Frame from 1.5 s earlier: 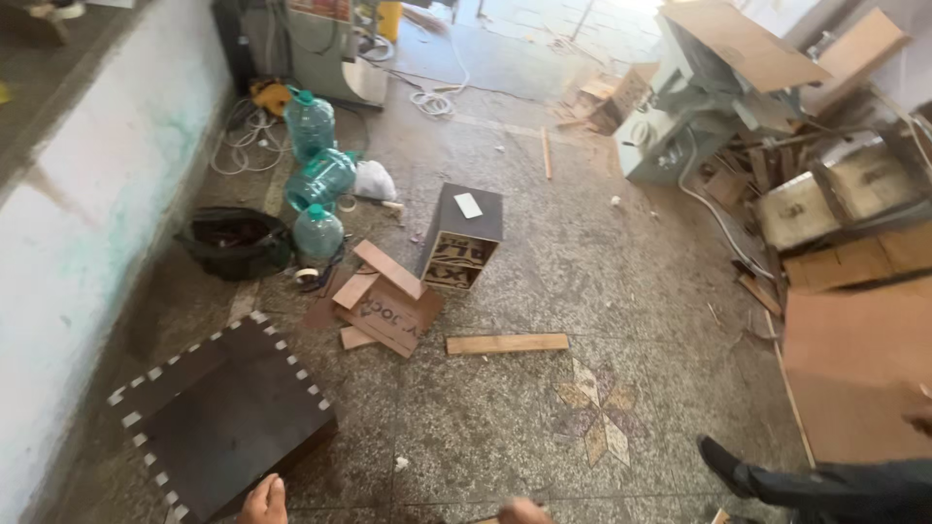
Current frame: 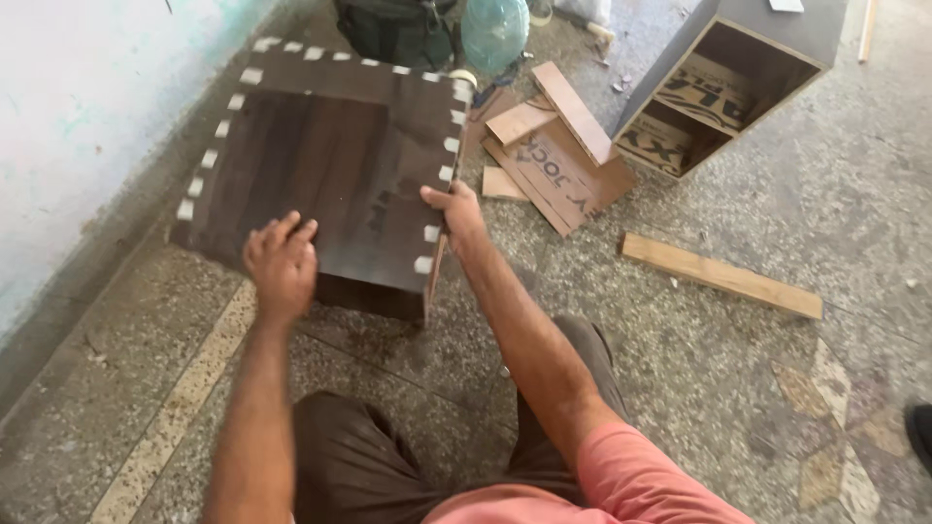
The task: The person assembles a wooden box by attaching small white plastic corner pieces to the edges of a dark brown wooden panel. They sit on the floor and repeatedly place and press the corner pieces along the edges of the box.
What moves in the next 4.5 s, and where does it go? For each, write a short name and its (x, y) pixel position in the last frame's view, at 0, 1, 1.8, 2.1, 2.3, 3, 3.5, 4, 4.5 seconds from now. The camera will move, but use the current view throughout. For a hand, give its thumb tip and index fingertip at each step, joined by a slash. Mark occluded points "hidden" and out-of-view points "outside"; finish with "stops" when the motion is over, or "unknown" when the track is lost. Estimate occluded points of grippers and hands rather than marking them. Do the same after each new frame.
dark brown wooden box: (328, 172) (373, 202) (385, 200) (390, 199) (388, 201) (390, 202) (387, 200) stops
left hand: (310, 246)/(313, 224) (376, 322)/(357, 281) (349, 317)/(338, 281) (354, 322)/(340, 283) (352, 317)/(341, 277) (363, 319)/(348, 281) (364, 316)/(352, 281) (360, 321)/(358, 292) (343, 325)/(349, 303)
right hand: (424, 188)/(427, 179) (429, 242)/(421, 244) (422, 256)/(419, 260) (423, 255)/(419, 257) (422, 257)/(417, 260) (428, 271)/(416, 272) (435, 289)/(424, 292) (455, 300)/(448, 302) (450, 303)/(441, 308)

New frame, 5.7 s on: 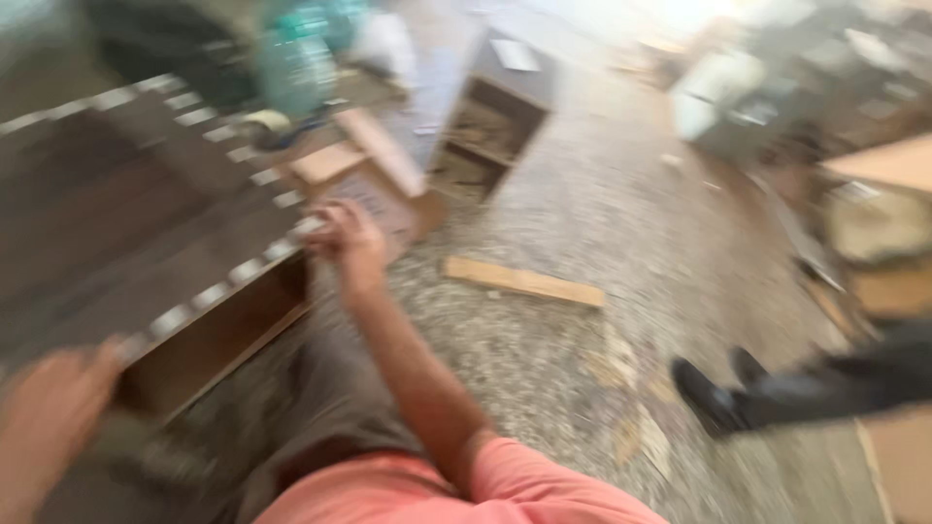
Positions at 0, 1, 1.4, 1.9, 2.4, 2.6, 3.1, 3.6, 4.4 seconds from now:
dark brown wooden box: (138, 240) (106, 238) stops
small white tape piece: (134, 346) (134, 346) (134, 346) (120, 360) (106, 374) (151, 374) (210, 401) stops
left hand: (93, 392)/(115, 349) (74, 369)/(78, 362) (130, 413)/(130, 406) (138, 416)/(142, 411) (101, 391)/(128, 376) (134, 387)/(146, 380) (191, 397)/(198, 392) (189, 397)/(201, 392) (184, 398)/(196, 394)
right hand: (336, 213)/(329, 205) (260, 309)/(251, 305) (215, 335)/(207, 325) (73, 368)/(59, 365) (115, 403)/(92, 390) (155, 418)/(132, 412) (152, 353)/(155, 345) (126, 341)/(129, 328) (120, 337)/(118, 323)

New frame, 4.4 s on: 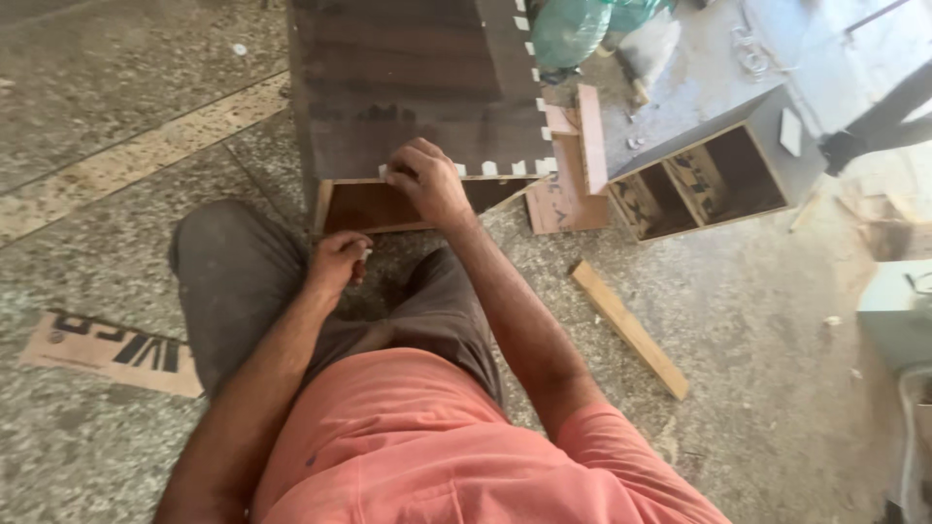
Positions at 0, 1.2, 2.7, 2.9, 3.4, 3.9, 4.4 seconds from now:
left hand: (365, 242)/(372, 244) (359, 227)/(369, 235) (381, 189)/(394, 189) (364, 188)/(372, 193) (360, 226)/(365, 236) (366, 221)/(370, 227) (365, 192)/(384, 197)
right hand: (394, 173)/(400, 163) (399, 163)/(402, 162) (397, 213)/(387, 195) (390, 201)/(391, 185) (388, 179)/(397, 167) (384, 175)/(384, 162) (395, 192)/(394, 189)

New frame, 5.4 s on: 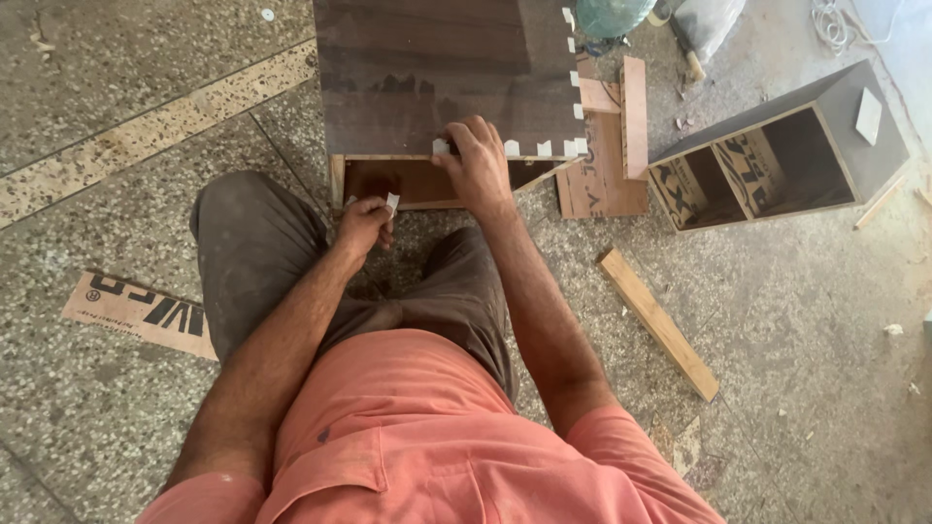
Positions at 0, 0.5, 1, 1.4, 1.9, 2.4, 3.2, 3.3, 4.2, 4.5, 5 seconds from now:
small white tape piece: (392, 204) (392, 200) (403, 190) (416, 179) (414, 179) (416, 180) (416, 180) (413, 181) (434, 172) (423, 180) hidden
left hand: (388, 208)/(392, 219) (389, 208)/(394, 216) (401, 196)/(406, 205) (413, 185)/(416, 195) (414, 185)/(417, 193) (417, 187)/(421, 195) (418, 186)/(421, 194) (415, 186)/(420, 193) (424, 175)/(435, 178) (429, 181)/(434, 190) (433, 170)/(435, 183)
right hand: (436, 157)/(447, 135) (434, 154)/(446, 148) (433, 157)/(446, 134) (440, 145)/(445, 138) (455, 142)/(456, 117) (445, 148)/(438, 115) (443, 140)/(432, 109) (450, 145)/(450, 110) (437, 190)/(437, 184) (453, 156)/(456, 143) (448, 186)/(458, 175)

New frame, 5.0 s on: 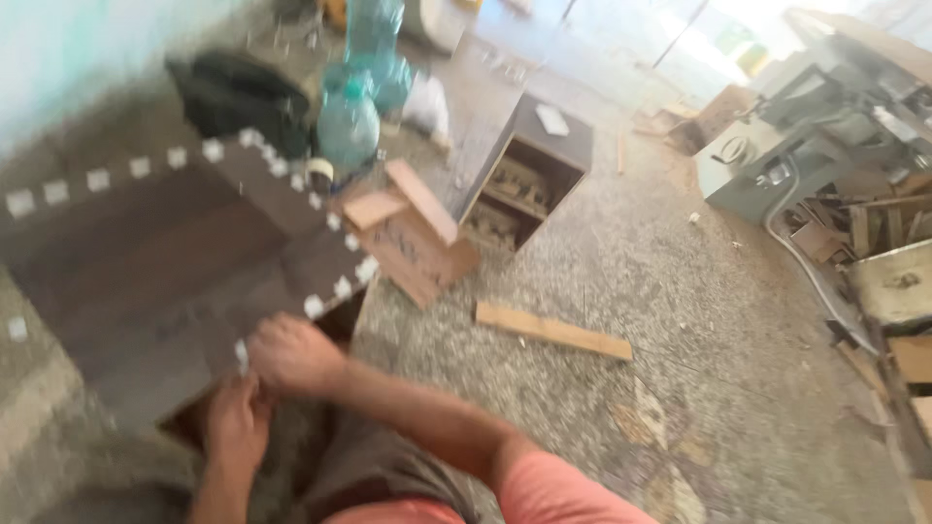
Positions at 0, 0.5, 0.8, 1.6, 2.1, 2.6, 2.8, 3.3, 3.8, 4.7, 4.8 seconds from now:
small white tape piece: (242, 351) (242, 351) (242, 351) hidden hidden hidden hidden (259, 383) hidden hidden hidden
left hand: (254, 374)/(266, 382) (264, 376)/(277, 369) (271, 391)/(268, 370) (255, 375)/(259, 361) (282, 372)/(289, 361) (269, 375)/(272, 365) (263, 374)/(270, 368) (257, 383)/(269, 369) (254, 382)/(256, 379) (263, 391)/(271, 397) (264, 400)/(271, 398)
right hand: (267, 382)/(268, 368) (295, 402)/(290, 396) (262, 383)/(255, 353) (253, 376)/(240, 358) (259, 390)/(254, 374) (254, 381)/(253, 369) (245, 378)/(246, 364) (280, 413)/(282, 396) (312, 391)/(302, 382) (312, 341)/(303, 321) (311, 349)/(301, 329)

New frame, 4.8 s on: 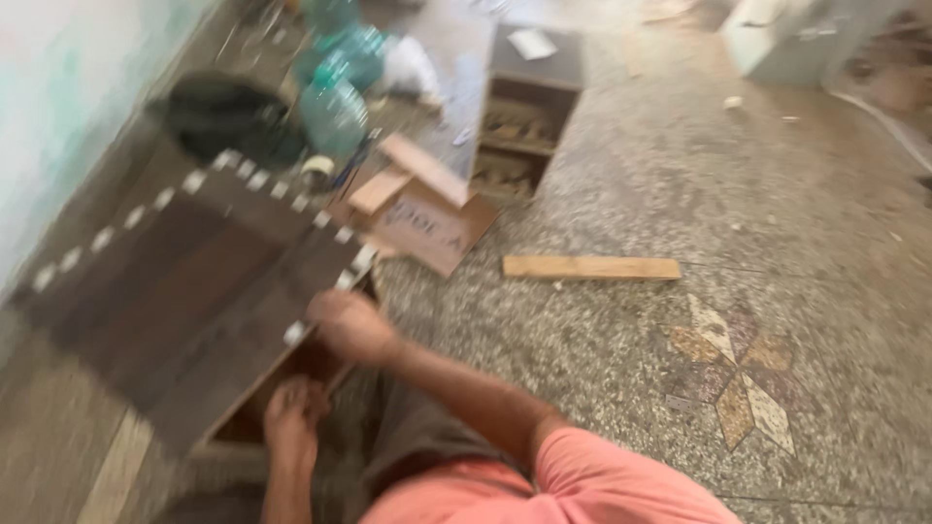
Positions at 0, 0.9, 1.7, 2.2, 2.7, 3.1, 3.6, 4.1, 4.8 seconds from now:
left hand: (300, 387)/(307, 383) (284, 366)/(293, 356) (282, 369)/(294, 362) (277, 372)/(292, 368) (270, 376)/(291, 370) (273, 370)/(284, 362) (277, 370)/(292, 366) stops
right hand: (324, 336)/(311, 319) (302, 347)/(305, 328) (308, 359)/(301, 344) (303, 364)/(293, 349) (299, 366)/(288, 344) (301, 357)/(284, 337) (300, 347)/(290, 341) (309, 356)/(302, 347) (309, 355)/(310, 351)

